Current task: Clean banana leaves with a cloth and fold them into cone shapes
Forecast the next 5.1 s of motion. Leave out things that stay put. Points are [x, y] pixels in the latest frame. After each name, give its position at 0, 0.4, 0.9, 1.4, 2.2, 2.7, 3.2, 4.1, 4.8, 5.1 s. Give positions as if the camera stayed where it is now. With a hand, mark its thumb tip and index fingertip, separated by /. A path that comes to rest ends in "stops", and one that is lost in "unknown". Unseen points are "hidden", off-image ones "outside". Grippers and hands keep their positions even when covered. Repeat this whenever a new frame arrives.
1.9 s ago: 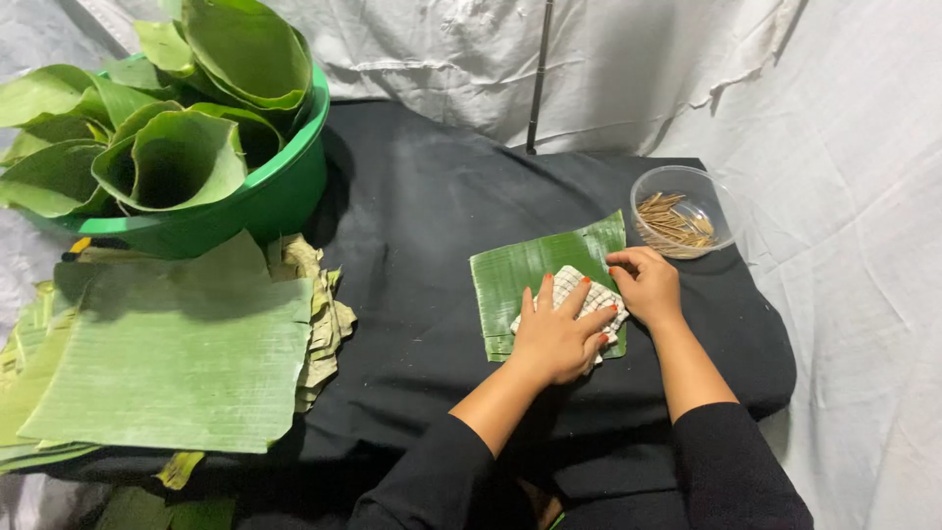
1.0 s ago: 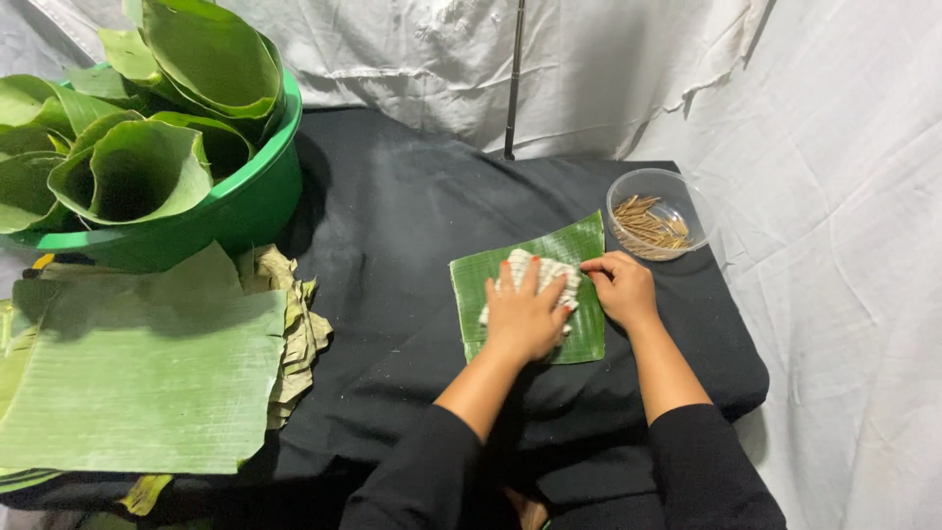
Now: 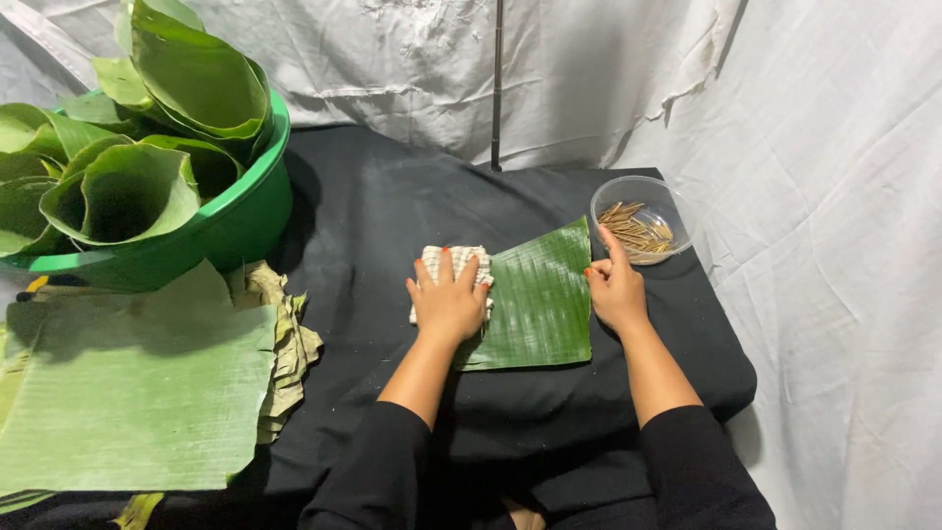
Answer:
white checkered cloth: [453, 286] [510, 294] [500, 294] [464, 291] [472, 292] [499, 318] [494, 323] [491, 314] [482, 296] [552, 270]
left hand: [483, 286]/[473, 263] [542, 305]/[538, 279] [536, 296]/[521, 269] [498, 292]/[482, 267] [501, 292]/[488, 267] [538, 324]/[522, 296] [455, 332]/[450, 299] [450, 341]/[439, 296] [450, 344]/[435, 290] [450, 343]/[440, 299]
right hand: [591, 276]/[599, 228] [588, 277]/[595, 232] [589, 277]/[597, 233] [590, 277]/[599, 232] [587, 280]/[592, 243] [592, 279]/[598, 241] [503, 310]/[496, 288] [463, 339]/[471, 289] [463, 317]/[459, 279] [528, 283]/[530, 249]

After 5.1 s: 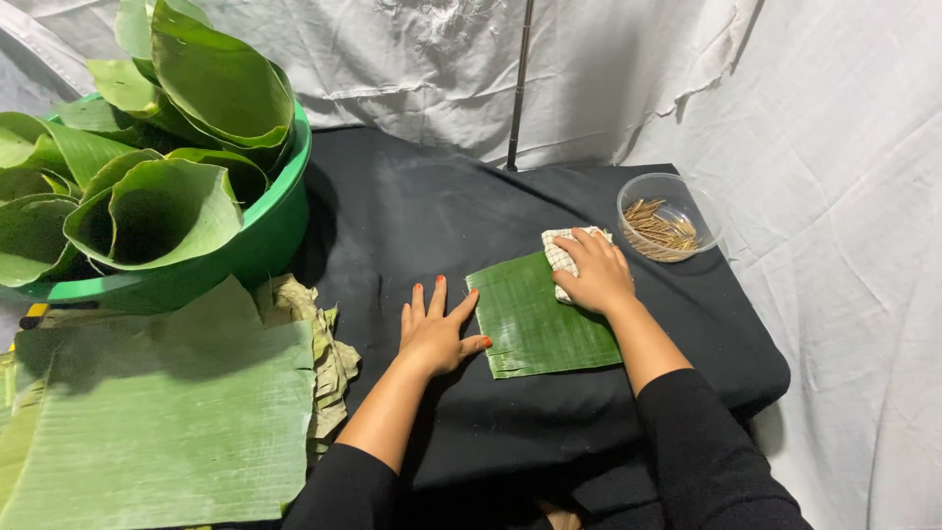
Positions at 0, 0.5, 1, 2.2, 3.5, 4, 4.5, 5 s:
white checkered cloth: [580, 262] [567, 269] [517, 298] [591, 311] [691, 316] [709, 324] stops
left hand: [489, 339]/[473, 294] [489, 339]/[472, 295] [489, 336]/[472, 293] [488, 334]/[472, 290] [491, 357]/[491, 320] [494, 386]/[497, 347] [496, 363]/[498, 355] [492, 346]/[495, 344]
right hand: [556, 276]/[556, 242] [544, 282]/[540, 250] [495, 321]/[488, 285] [561, 324]/[558, 290] [665, 326]/[662, 294] [613, 364]/[612, 340] [624, 351]/[612, 336] [631, 332]/[619, 325]

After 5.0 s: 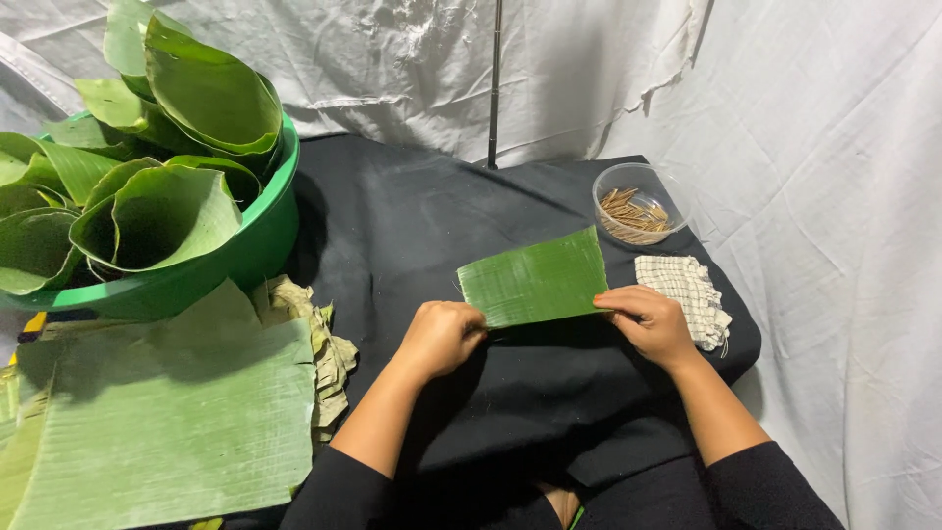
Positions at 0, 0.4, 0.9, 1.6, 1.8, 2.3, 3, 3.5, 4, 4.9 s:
square banana leaf piece: [536, 281] [531, 294] [511, 295] [511, 307] [505, 316] [494, 312] [497, 314] [488, 300] [492, 310] [488, 321]
left hand: [479, 334]/[481, 332] [449, 282]/[452, 278] [434, 296]/[431, 283] [423, 289]/[417, 276] [433, 291]/[430, 269] [422, 298]/[426, 292] [440, 306]/[436, 287] [429, 296]/[431, 284] [433, 301]/[432, 294] [447, 275]/[445, 242]
right hand: [610, 311]/[598, 305] [607, 275]/[606, 271] [533, 235]/[538, 231] [525, 250]/[508, 240] [509, 254]/[491, 244] [511, 269]/[502, 253] [528, 270]/[519, 252] [548, 262]/[543, 245] [546, 266]/[540, 249] [551, 259]/[548, 214]

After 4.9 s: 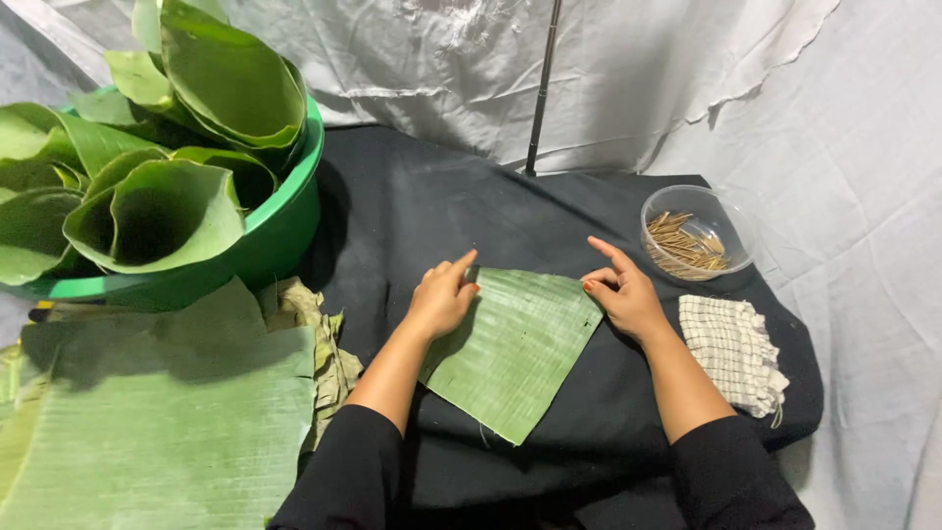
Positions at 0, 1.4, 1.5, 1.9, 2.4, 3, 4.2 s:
square banana leaf piece: [509, 346] [520, 318] [519, 318] [526, 336] [533, 335] [520, 301] [524, 327]
left hand: [471, 290]/[474, 255] [462, 302]/[467, 279] [457, 300]/[470, 276] [471, 296]/[497, 287] [490, 319]/[494, 285] [462, 295]/[466, 293] [451, 283]/[456, 287]
right hand: [586, 288]/[589, 239] [609, 270]/[611, 251] [606, 268]/[611, 254] [595, 249]/[564, 245] [548, 290]/[545, 262] [644, 255]/[627, 258] [546, 294]/[552, 270]

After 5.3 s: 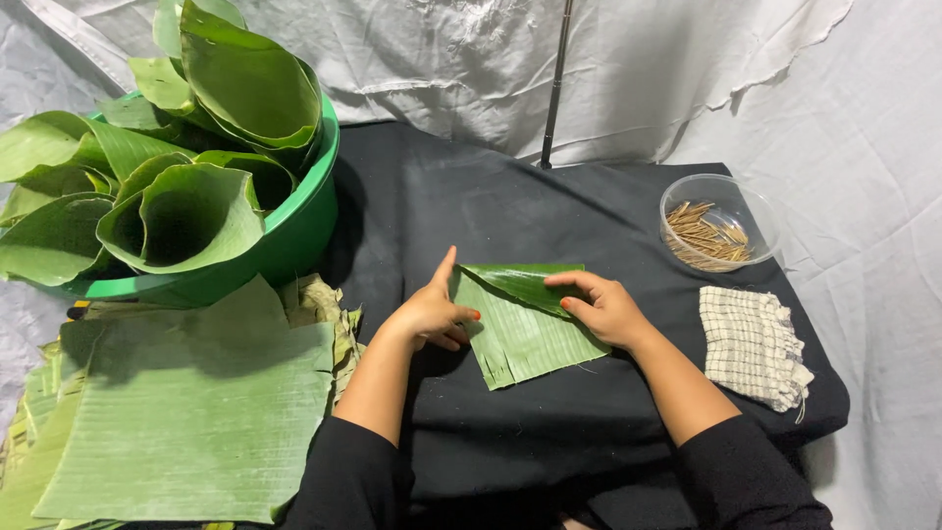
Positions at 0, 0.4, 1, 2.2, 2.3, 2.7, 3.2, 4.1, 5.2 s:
square banana leaf piece: [527, 317] [529, 309] [536, 302] [528, 302] [532, 300] [543, 348] [576, 336] [650, 276] [654, 275]
left hand: [480, 319]/[453, 249] [470, 304]/[473, 279] [473, 284]/[475, 259] [543, 293]/[520, 265] [538, 294]/[515, 258] [543, 306]/[539, 266] [561, 307]/[555, 304] [630, 253]/[629, 254] [637, 254]/[638, 253]
right hand: [565, 305]/[549, 283] [566, 312]/[553, 289] [544, 332]/[551, 311] [557, 274]/[548, 231] [559, 274]/[550, 231] [550, 289]/[536, 257] [578, 279]/[571, 249] [700, 227]/[696, 234] [695, 231]/[701, 234]

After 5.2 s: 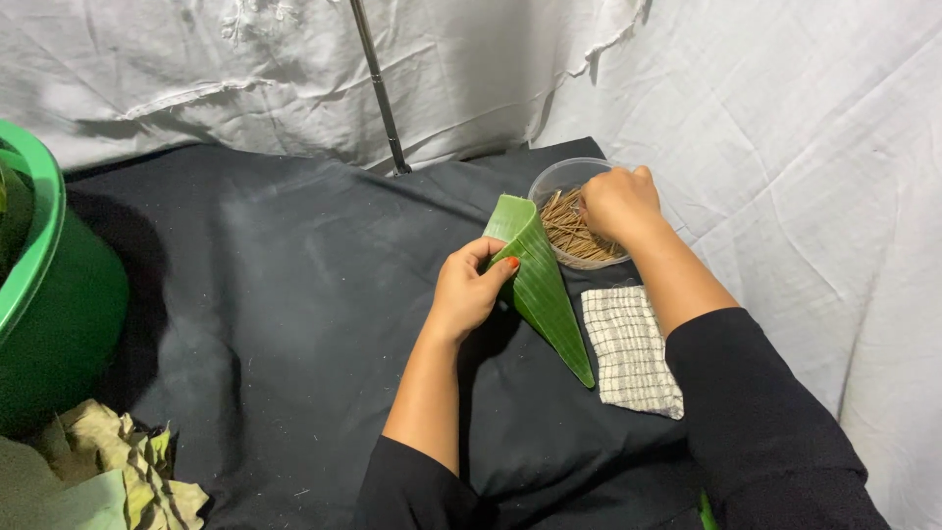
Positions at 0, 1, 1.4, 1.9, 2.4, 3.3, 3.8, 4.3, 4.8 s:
square banana leaf piece: [540, 286] [544, 287] [546, 288] [538, 274] [533, 273] [526, 276] [545, 296] [553, 299] [546, 309]
small wooden toothpick: hidden hidden hidden [606, 209] [568, 225] [517, 255] [530, 260] [530, 266] [526, 269]
right hand: [588, 212]/[595, 214] [589, 221]/[591, 221] [594, 220]/[596, 212] [613, 215]/[609, 214] [578, 233]/[570, 226] [533, 253]/[522, 255] [541, 258]/[554, 258] [538, 267]/[560, 261] [529, 273]/[549, 267]

